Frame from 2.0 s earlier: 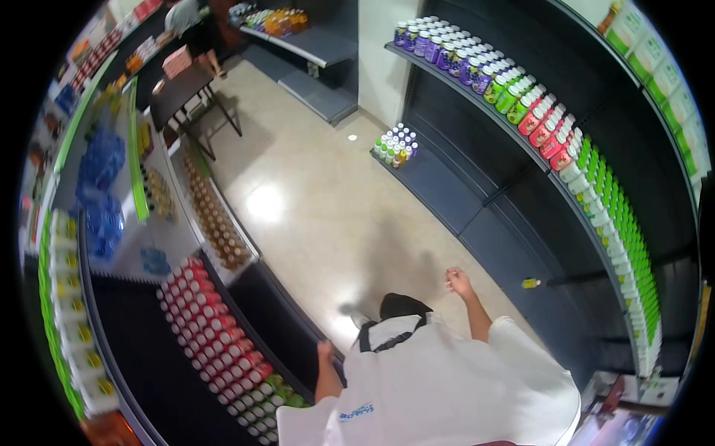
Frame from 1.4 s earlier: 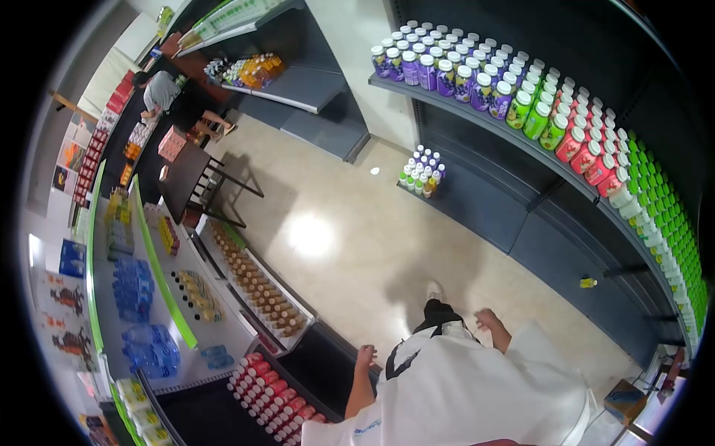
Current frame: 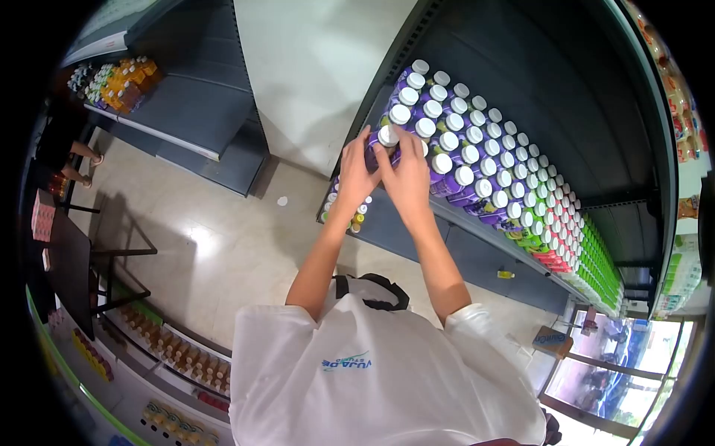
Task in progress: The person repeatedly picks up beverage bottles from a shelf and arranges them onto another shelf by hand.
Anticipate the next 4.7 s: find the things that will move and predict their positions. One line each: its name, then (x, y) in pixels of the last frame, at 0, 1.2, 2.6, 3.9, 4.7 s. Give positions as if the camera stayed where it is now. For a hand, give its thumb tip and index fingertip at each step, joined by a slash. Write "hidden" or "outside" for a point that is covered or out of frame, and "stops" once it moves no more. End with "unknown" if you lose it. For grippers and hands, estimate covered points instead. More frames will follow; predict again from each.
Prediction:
purple drink bottle with white cap: (384, 142) (456, 355) (481, 423) outside outside
left hand: (387, 162)/(368, 130) (443, 354)/(465, 352) (480, 420)/(481, 424) outside outside
right hand: (380, 148)/(398, 127) (464, 358)/(467, 361) (482, 422)/(478, 428) outside outside

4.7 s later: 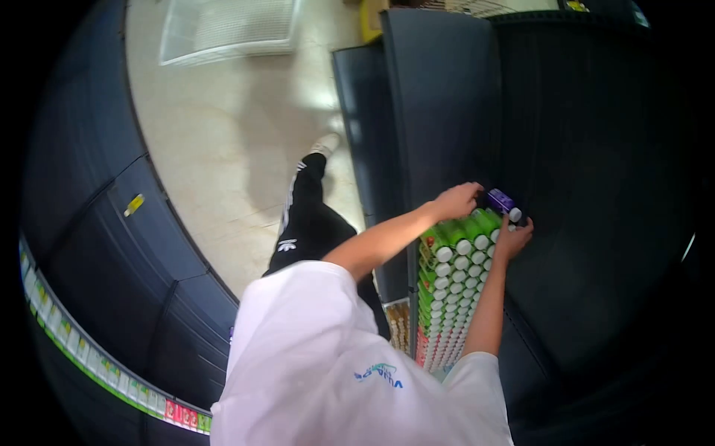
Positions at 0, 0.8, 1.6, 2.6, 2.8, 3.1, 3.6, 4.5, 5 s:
purple drink bottle with white cap: (503, 205) (486, 247) hidden hidden hidden hidden hidden hidden hidden
left hand: (474, 200)/(481, 188) (297, 320)/(295, 315) (294, 371)/(299, 361) (262, 371)/(261, 368) (269, 361)/(269, 356) (276, 372)/(276, 370) (284, 391)/(286, 383) (280, 394)/(279, 390) (291, 409)/(291, 407)
right hand: (507, 214)/(528, 218) (351, 269)/(357, 260) (291, 361)/(293, 353) (246, 365)/(245, 364) (259, 356)/(259, 354) (267, 374)/(268, 371) (282, 408)/(282, 407) (278, 412)/(279, 408) (284, 431)/(281, 428)

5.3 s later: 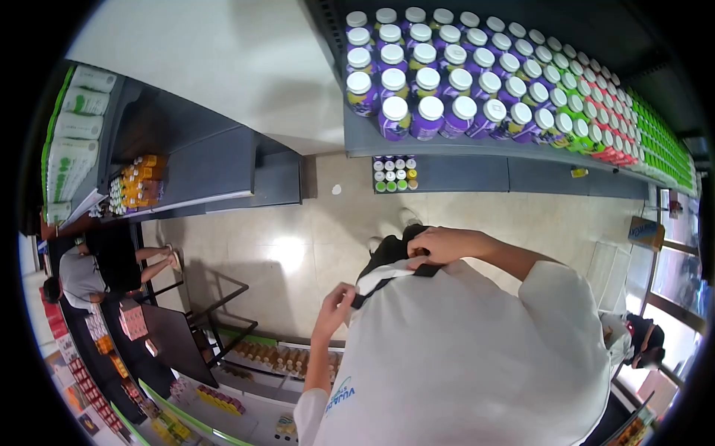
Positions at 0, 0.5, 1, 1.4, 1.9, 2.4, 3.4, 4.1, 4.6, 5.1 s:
left hand: (348, 288)/(356, 293) (350, 276)/(353, 287) (357, 290)/(365, 294) (362, 300)/(359, 299) (363, 282)/(367, 274) (362, 306)/(369, 295) (320, 240)/(328, 240) (362, 272)/(364, 273) (370, 181)/(364, 174) (412, 138)/(373, 120)
right hand: (409, 267)/(421, 259) (417, 258)/(425, 258) (410, 253)/(410, 260) (433, 253)/(435, 247) (410, 246)/(411, 245) (413, 264)/(400, 262) (366, 204)/(370, 203) (429, 218)/(426, 222) (448, 228)/(447, 233) (477, 233)/(472, 233)

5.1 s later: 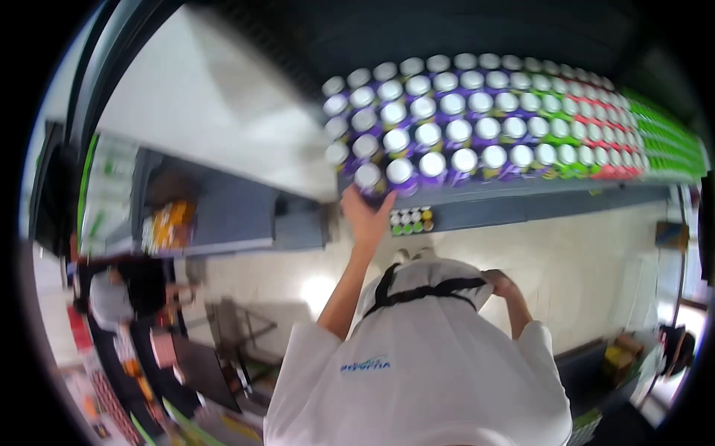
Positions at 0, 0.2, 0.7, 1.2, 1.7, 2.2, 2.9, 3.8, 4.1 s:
purple drink bottle with white cap: (369, 184) (364, 185) (396, 268) (527, 401) (536, 421) (597, 416) (602, 426) (594, 428) (593, 430)
left hand: (394, 196)/(358, 183) (393, 197)/(366, 181) (403, 283)/(410, 254) (511, 386)/(533, 390) (533, 413)/(540, 421) (598, 412)/(605, 414) (612, 421)/(614, 422) (608, 405)/(610, 405) (610, 298)/(611, 292)
right hand: (481, 273)/(476, 273) (468, 276)/(469, 276) (453, 307)/(447, 292) (527, 418)/(534, 410) (546, 426)/(545, 430) (607, 418)/(604, 423) (611, 426)/(608, 430) (608, 417)/(608, 419) (630, 379)/(630, 376)

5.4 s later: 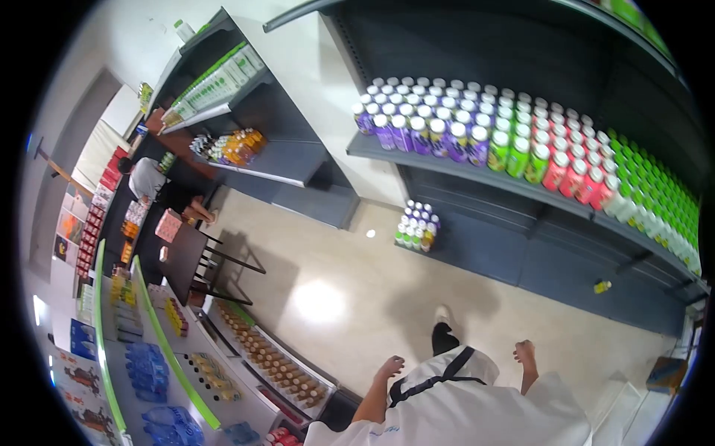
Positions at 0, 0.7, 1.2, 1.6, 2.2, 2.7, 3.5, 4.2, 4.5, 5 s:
purple drink bottle with white cap: (384, 132) (384, 132) (381, 131) (387, 182) (445, 351) (398, 434) outside hidden hidden outside
left hand: (404, 359)/(404, 359) (381, 171)/(372, 160) (386, 143)/(382, 130) (389, 188)/(396, 175) (437, 343)/(462, 348) (397, 423)/(405, 440) outside outside outside outside
right hand: (517, 342)/(517, 343) (376, 151)/(385, 132) (365, 128)/(375, 112) (377, 174)/(392, 169) (445, 345)/(451, 361) (407, 433)/(399, 441) outside unknown

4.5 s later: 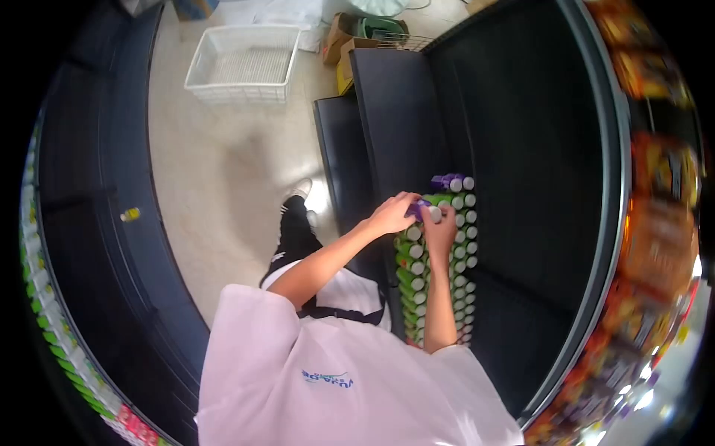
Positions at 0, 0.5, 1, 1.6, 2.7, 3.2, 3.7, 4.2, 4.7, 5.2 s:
purple drink bottle with white cap: (426, 211) (437, 181) (433, 181) hidden hidden hidden hidden hidden hidden hidden
left hand: (412, 216)/(419, 195) (427, 193)/(431, 178) (412, 181)/(410, 173) (229, 312)/(230, 309) (288, 427)/(286, 419) outside outside outside outside outside
right hand: (424, 208)/(435, 210) (435, 187)/(448, 188) (413, 206)/(422, 198) (358, 264)/(357, 262) (266, 431)/(265, 430) outside outside outside outside outside

